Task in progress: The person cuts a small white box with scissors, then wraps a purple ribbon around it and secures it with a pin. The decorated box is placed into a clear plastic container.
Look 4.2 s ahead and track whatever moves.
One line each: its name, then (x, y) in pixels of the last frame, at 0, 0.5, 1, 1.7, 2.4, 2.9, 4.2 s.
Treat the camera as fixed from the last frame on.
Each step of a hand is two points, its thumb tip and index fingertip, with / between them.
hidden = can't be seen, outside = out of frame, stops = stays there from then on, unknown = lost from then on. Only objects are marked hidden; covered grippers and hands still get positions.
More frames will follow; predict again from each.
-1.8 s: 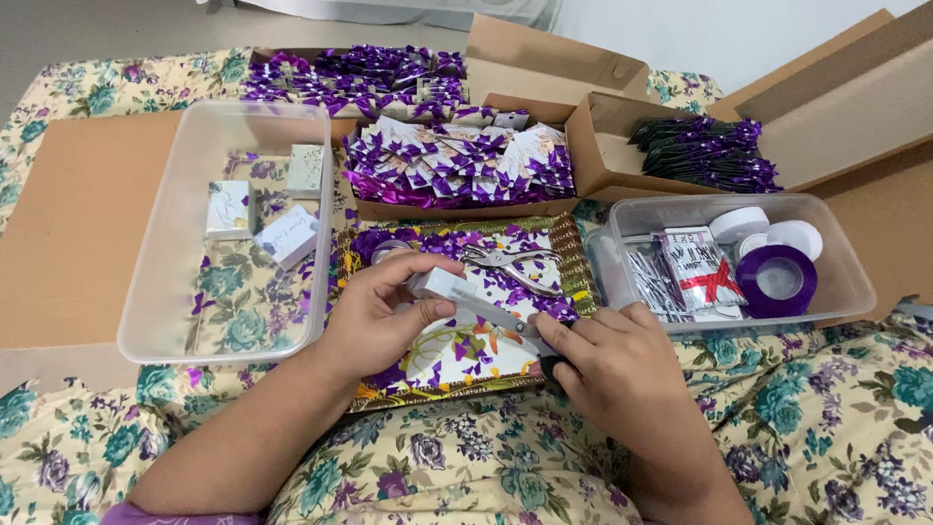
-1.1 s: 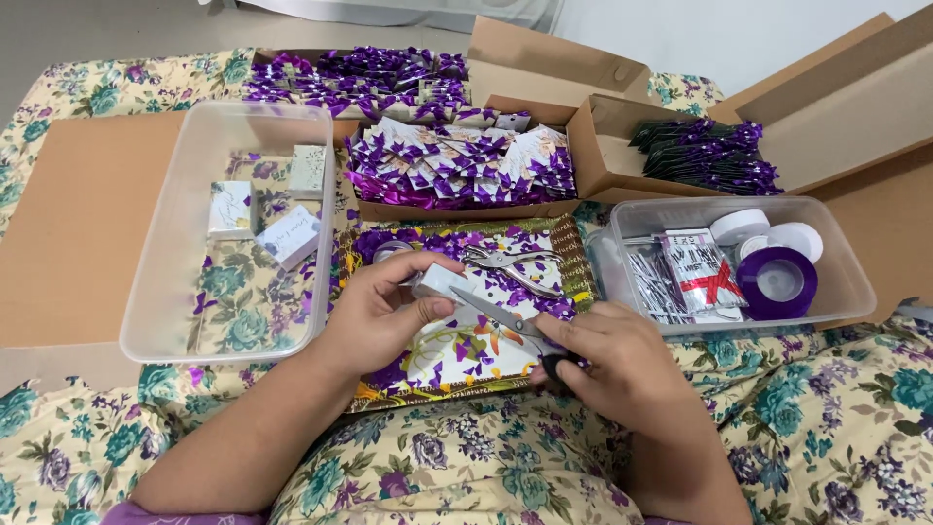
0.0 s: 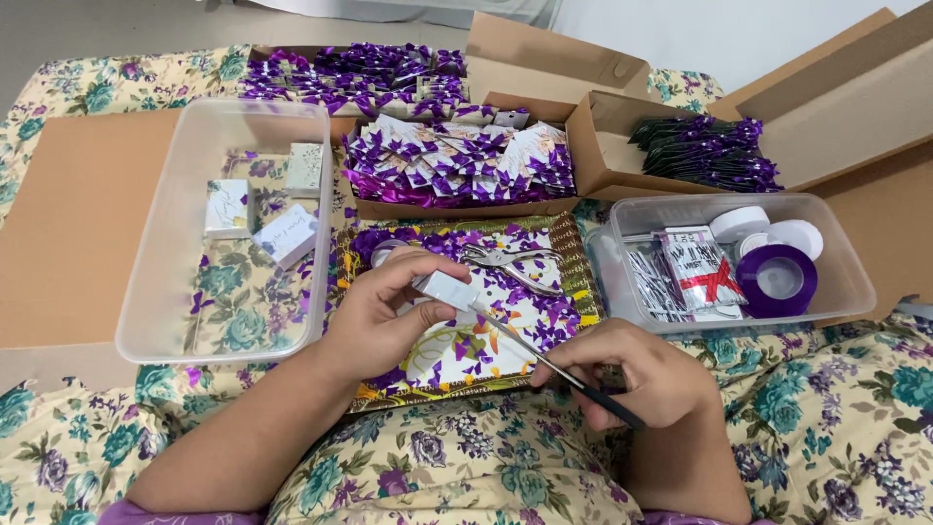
black-handled scissors: (557, 369) (561, 372) (524, 322) (509, 322) stops
left hand: (456, 308)/(463, 274) (454, 306)/(461, 272) (455, 306)/(458, 261) (458, 305)/(462, 248) (457, 305)/(467, 253) (461, 314)/(473, 257) (466, 321)/(479, 278)
right hand: (571, 422)/(538, 381) (572, 408)/(536, 388) (553, 371)/(530, 309) (534, 364)/(521, 309) (522, 373)/(523, 313) (529, 371)/(522, 316) (535, 353)/(517, 310)

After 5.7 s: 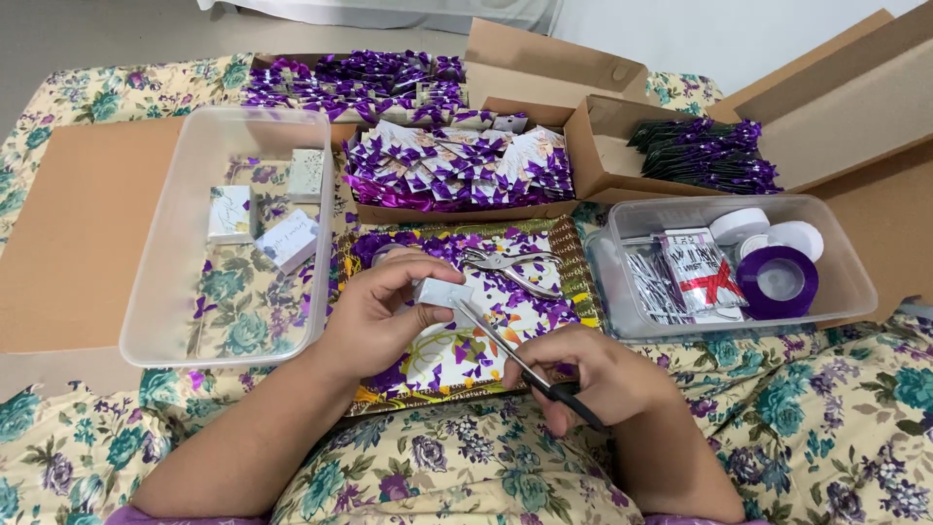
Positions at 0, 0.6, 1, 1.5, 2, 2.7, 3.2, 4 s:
black-handled scissors: (528, 370) (524, 364) (520, 364) (515, 362) (501, 368) (513, 372) (517, 378) (495, 385)
small white box of cards: (443, 295) (450, 305) (452, 307) (450, 306) (447, 298) (452, 307) (452, 318) (448, 319)
left hand: (454, 314)/(456, 278) (464, 316)/(463, 286) (463, 319)/(464, 288) (464, 319)/(465, 289) (457, 306)/(457, 276) (462, 320)/(467, 290) (465, 341)/(473, 306) (463, 339)/(474, 307)
right hand: (532, 432)/(510, 392) (527, 426)/(512, 381) (518, 430)/(509, 384) (512, 424)/(507, 383) (507, 431)/(488, 399) (501, 440)/(532, 398) (525, 450)/(505, 402) (511, 478)/(476, 401)

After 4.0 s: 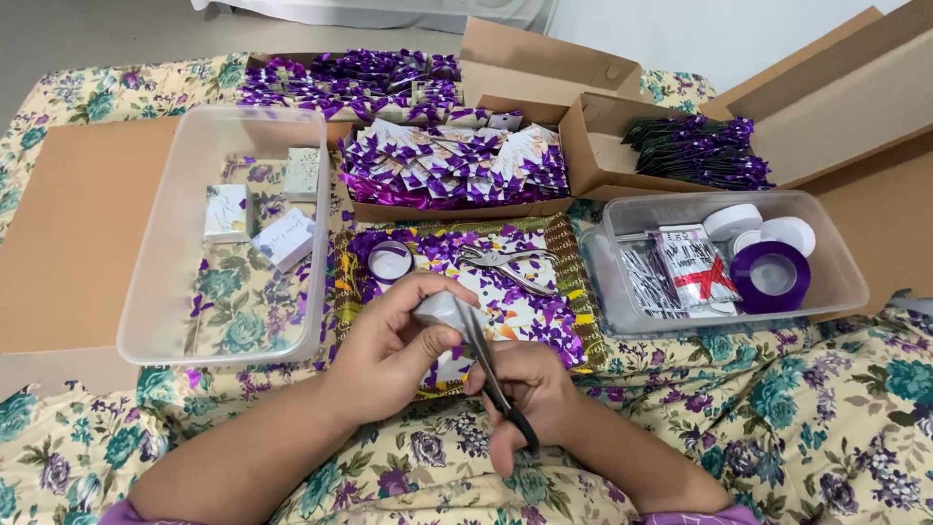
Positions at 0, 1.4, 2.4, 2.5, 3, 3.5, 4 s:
black-handled scissors: (491, 376) (522, 334) (522, 334) (522, 334) (522, 334) hidden hidden
small white box of cards: (445, 312) (467, 305) (470, 327) (473, 331) (464, 324) stops
left hand: (459, 331)/(470, 300) (466, 317)/(489, 280) (456, 335)/(492, 296) (458, 338)/(493, 305) (454, 338)/(478, 298) (479, 364)/(505, 297) (485, 350)/(493, 303)
right hand: (507, 468)/(473, 394) (487, 327)/(490, 294) (491, 330)/(490, 331) (495, 329)/(491, 339) (498, 346)/(491, 325) (498, 353)/(509, 350) (505, 327)/(504, 338)

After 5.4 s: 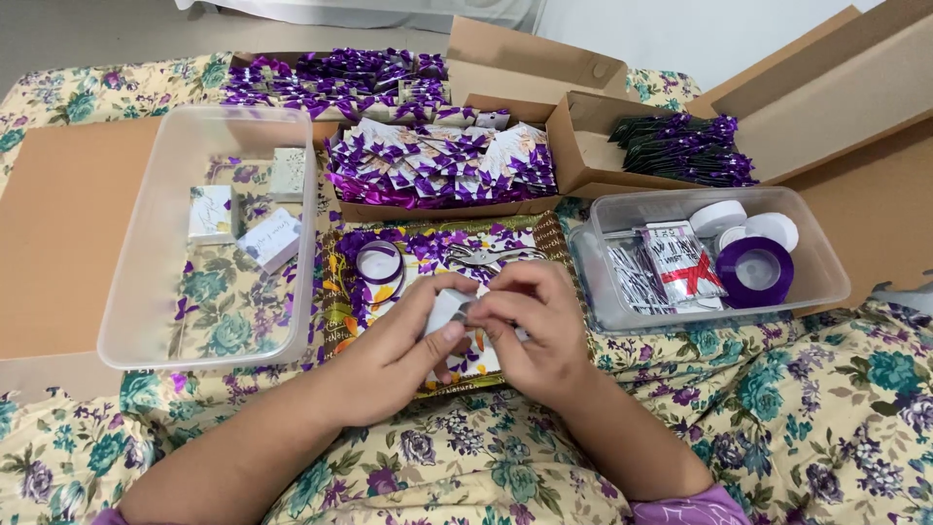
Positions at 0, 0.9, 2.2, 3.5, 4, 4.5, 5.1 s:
small white box of cards: (449, 314) (423, 306) (453, 317) (462, 282) (480, 291) (491, 314) (497, 330)
clear plastic wrapper: (461, 314) (445, 334) (481, 342) (468, 297) (488, 298) (505, 279) (506, 279)
left hand: (454, 323)/(475, 288) (424, 288)/(454, 278) (441, 318)/(466, 293) (451, 318)/(446, 246) (449, 331)/(467, 279) (466, 352)/(471, 295) (461, 359)/(481, 315)
right hand: (477, 309)/(475, 311) (480, 354)/(474, 372) (480, 319)/(479, 314) (497, 300)/(488, 299) (503, 300)/(496, 306) (534, 304)/(532, 300) (543, 347)/(554, 268)

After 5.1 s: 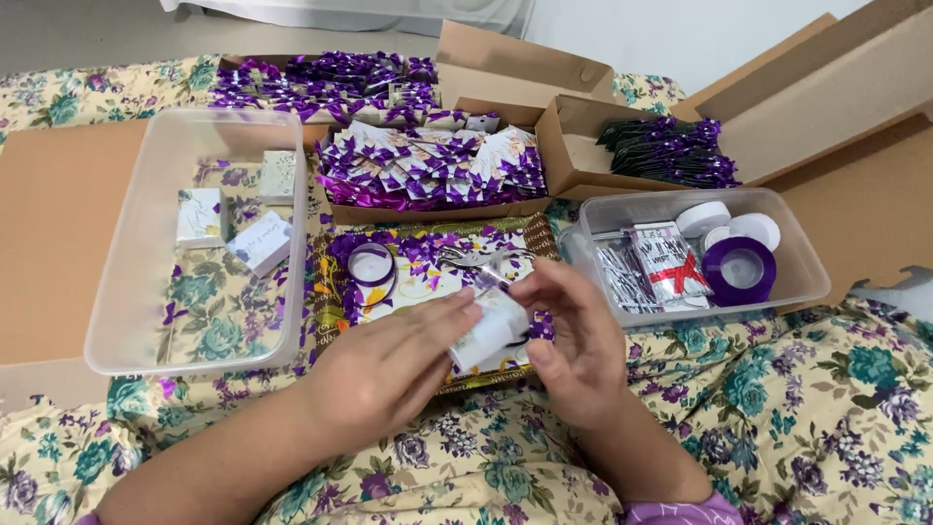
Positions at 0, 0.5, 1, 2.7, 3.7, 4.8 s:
small white box of cards: (487, 328) (490, 343) (446, 326) (251, 317) hidden (247, 318)
clear plastic wrapper: (496, 277) (490, 305) (668, 271) (756, 272) stops
small white card with script: hidden hidden hidden hidden (344, 299) (449, 337)
thin roll of purple ribbon: (370, 264) (370, 264) (370, 264) (370, 264) (370, 264) (438, 299)
left hand: (453, 358)/(471, 313) (465, 378)/(498, 344) (402, 357)/(420, 317) (231, 347)/(243, 307) (309, 300)/(336, 273) (442, 292)/(455, 276)
right hand: (533, 344)/(542, 266) (498, 310)/(491, 301) (711, 243)/(709, 244) (868, 240)/(867, 229) (490, 315)/(476, 278) (474, 313)/(457, 289)

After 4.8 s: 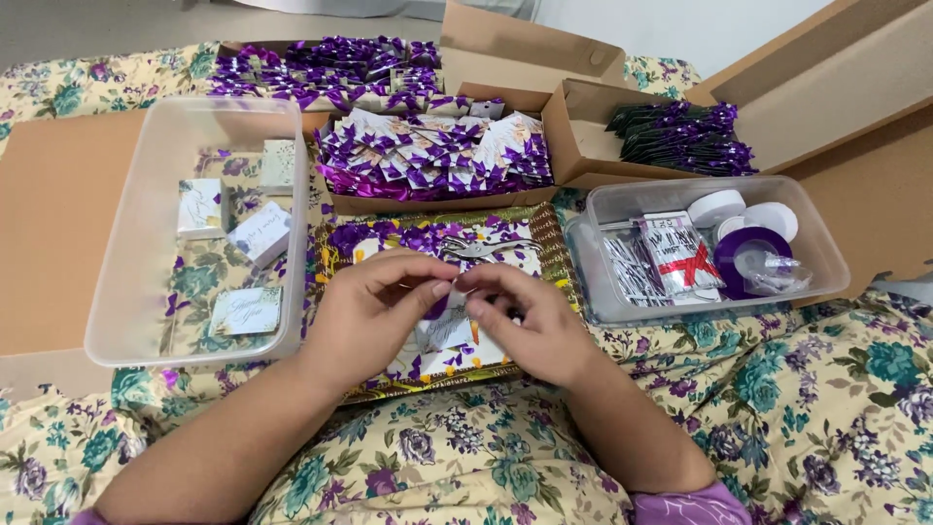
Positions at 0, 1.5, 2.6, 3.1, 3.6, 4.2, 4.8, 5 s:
black-handled scissors: (468, 316) (468, 316) (468, 316) (468, 316) (484, 312) (528, 316) (517, 329) (519, 316)
thin roll of purple ribbon: (439, 295) (437, 275) (438, 280) (442, 283) (431, 276) (428, 268) stops
left hand: (443, 287)/(456, 271) (453, 320)/(461, 318) (463, 323)/(466, 281) (458, 314)/(466, 285) (425, 272)/(440, 255) (421, 279)/(426, 240) stops
right hand: (475, 309)/(459, 284) (474, 281)/(487, 270) (476, 285)/(483, 279) (478, 279)/(483, 280) (506, 294)/(490, 284) (589, 307)/(582, 288) (565, 335)/(535, 302) (563, 333)/(532, 288)

